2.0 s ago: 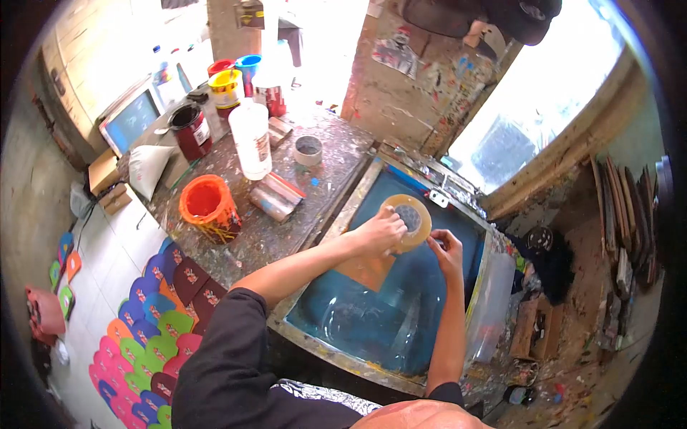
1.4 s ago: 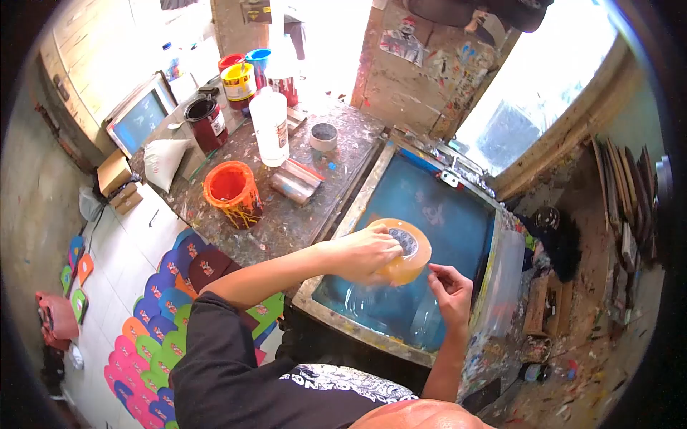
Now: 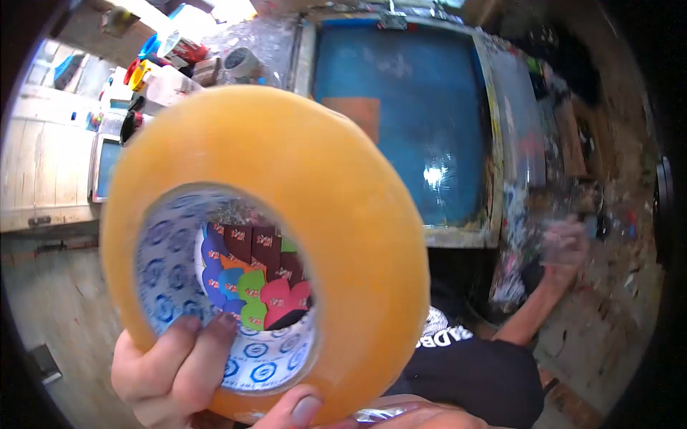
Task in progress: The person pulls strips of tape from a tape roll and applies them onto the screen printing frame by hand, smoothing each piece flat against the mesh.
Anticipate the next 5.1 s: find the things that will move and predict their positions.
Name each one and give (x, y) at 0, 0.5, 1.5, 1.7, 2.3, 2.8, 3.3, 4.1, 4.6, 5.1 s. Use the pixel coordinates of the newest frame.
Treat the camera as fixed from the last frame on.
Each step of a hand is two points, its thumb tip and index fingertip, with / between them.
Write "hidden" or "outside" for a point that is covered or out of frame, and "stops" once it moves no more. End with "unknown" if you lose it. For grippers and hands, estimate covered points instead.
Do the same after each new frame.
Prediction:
roll of clear yellowish packing tape: (263, 255) (418, 49) (421, 59) (421, 59) (421, 59) (421, 59) (421, 59) (305, 162) (267, 183) (268, 102)
strip of clear tape: (472, 338) (512, 160) (400, 124) (400, 123) (400, 121) (403, 117) hidden hidden hidden hidden
strip of clear tape: hidden hidden hidden hidden hidden hidden hidden (403, 169) (480, 333) (504, 186)
left hand: (322, 412)/(358, 408) (451, 74)/(456, 59) (347, 125)/(344, 119) (348, 123)/(341, 111) (352, 125)/(340, 108) (369, 125)/(366, 116) (418, 84)/(408, 59) (319, 175)/(306, 154) (326, 357)/(353, 355) (296, 140)/(306, 121)
right hand: (568, 247)/(567, 248) (515, 173)/(521, 163) (448, 125)/(449, 123) (445, 132)/(445, 123) (441, 135)/(447, 123) (433, 124)/(439, 118) (465, 73)/(468, 54) (455, 169)/(454, 172) (586, 287)/(583, 276) (535, 196)/(535, 193)

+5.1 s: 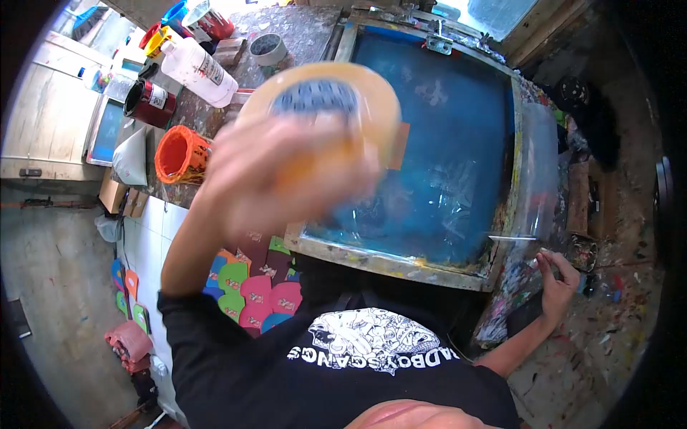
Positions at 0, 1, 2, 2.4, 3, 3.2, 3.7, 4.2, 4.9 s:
roll of clear yellowish packing tape: (319, 120) (290, 22) stops
strip of clear tape: (515, 240) (482, 177) (508, 139) (494, 128) (469, 141) (465, 162) (504, 167) (514, 173) (481, 213)
left hand: (340, 173)/(364, 160) (482, 214)/(499, 143) (403, 144)/(403, 131) (451, 161)/(443, 116) (389, 161)/(390, 156) (383, 166)/(391, 161) (391, 155)/(387, 135) (430, 164)/(430, 207) (366, 147)/(397, 185)
right hand: (542, 256)/(543, 253) (490, 175)/(485, 157) (543, 132)/(539, 122) (537, 109)/(534, 97) (530, 139)/(525, 137) (529, 159)/(522, 158) (557, 157)/(554, 147) (585, 177)/(581, 170) (560, 252)/(558, 245)

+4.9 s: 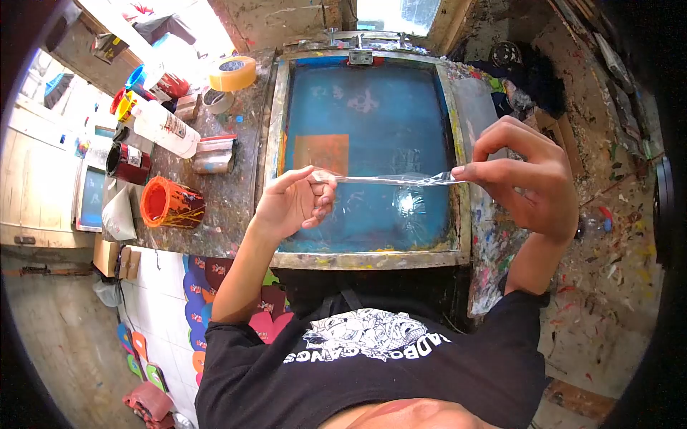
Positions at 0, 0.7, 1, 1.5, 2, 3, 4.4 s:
strip of clear tape: (395, 179) (392, 212) (387, 211) (376, 213) (363, 208) (359, 218) (366, 222)
left hand: (298, 159)/(331, 183) (309, 177)/(327, 171) (306, 184)/(311, 165) (290, 192)/(293, 188) (283, 180)/(286, 176) (286, 182)/(283, 176) (297, 196)/(296, 192)
right hand: (477, 184)/(461, 174) (486, 239)/(470, 224) (480, 237)/(468, 228) (462, 232)/(457, 219) (434, 234)/(431, 223) (431, 249)/(430, 242) (425, 245)/(424, 242)

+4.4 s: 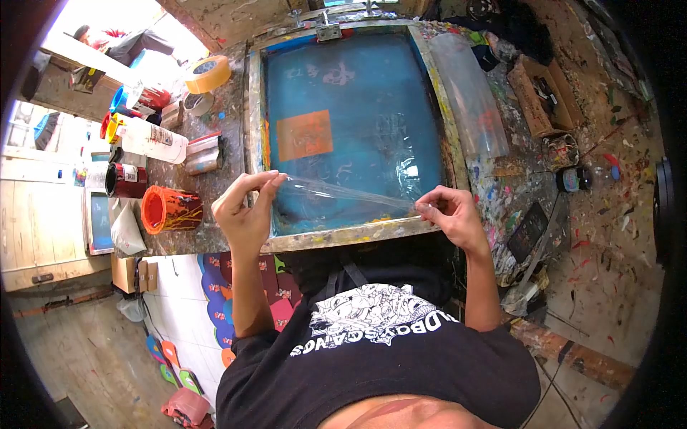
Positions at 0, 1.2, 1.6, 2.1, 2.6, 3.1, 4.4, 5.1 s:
strip of clear tape: (349, 193) (333, 178) (321, 181) (327, 182) (349, 150) (344, 153) hidden hidden
left hand: (274, 178)/(271, 174) (253, 179)/(251, 175) (251, 171)/(250, 170) (259, 162)/(256, 161) (356, 176)/(360, 164) (347, 166)/(333, 152) (307, 202)/(288, 136) (221, 81)/(203, 75)
right hand: (418, 209)/(416, 206) (393, 179)/(394, 164) (387, 192)/(388, 188) (397, 202)/(398, 200) (367, 146)/(350, 147) (361, 147)/(345, 155) (339, 188)/(309, 132) outside

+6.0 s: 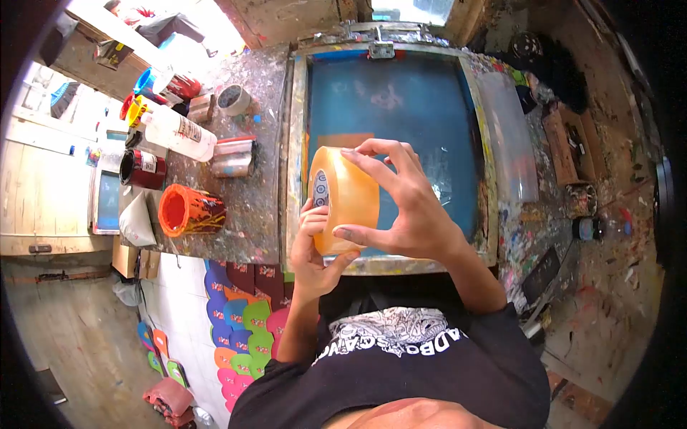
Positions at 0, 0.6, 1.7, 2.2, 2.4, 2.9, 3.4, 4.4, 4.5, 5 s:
roll of clear yellowish packing tape: (343, 199) (365, 256) (366, 259) (372, 257) (372, 256) (370, 255) (372, 255) (353, 265) (351, 267) (283, 278)
left hand: (362, 250)/(336, 225) (375, 299)/(358, 274) (386, 299)/(361, 277) (385, 295)/(365, 276) (380, 291)/(364, 275) (385, 292)/(365, 276) (386, 297)/(376, 270) (369, 299)/(347, 275) (368, 301)/(346, 276) (329, 313)/(279, 276)
right hand: (343, 232)/(350, 152) (365, 280)/(367, 237) (375, 276)/(376, 257) (379, 277)/(390, 262) (372, 275)/(389, 251) (373, 276)/(385, 248) (384, 272)/(391, 248) (406, 280)/(417, 273) (395, 277)/(414, 264) (509, 268)/(513, 269)

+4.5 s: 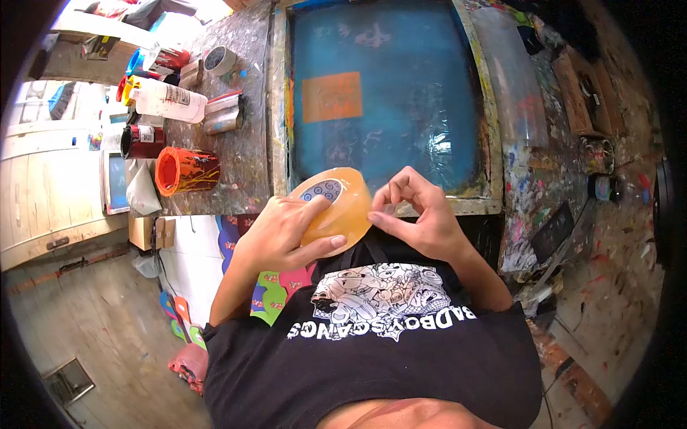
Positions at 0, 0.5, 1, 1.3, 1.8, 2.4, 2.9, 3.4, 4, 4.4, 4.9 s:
roll of clear yellowish packing tape: (331, 208) (258, 222) (176, 270) (190, 179) (226, 80) stops
strip of clear tape: hidden (404, 234) (449, 357) (474, 284) (463, 101) (368, 60) (385, 77) (383, 79) (380, 82) (381, 81) (381, 76)
left hand: (341, 243)/(320, 216) (293, 254)/(246, 217) (243, 394)/(252, 403) (222, 280)/(188, 254) (250, 81)/(249, 63) (391, 116)/(381, 87) (329, 90)/(329, 84) (323, 86)/(318, 83) (320, 83)/(311, 77) (320, 84)/(309, 73) (326, 84)/(316, 72)
right hand: (372, 217)/(393, 202) (513, 216)/(517, 218) (598, 267)/(601, 268) (523, 164)/(528, 164) (503, 111)/(512, 97) (402, 45)/(391, 31) (435, 69)/(433, 62) (440, 77)/(440, 66) (440, 77)/(441, 74) stops

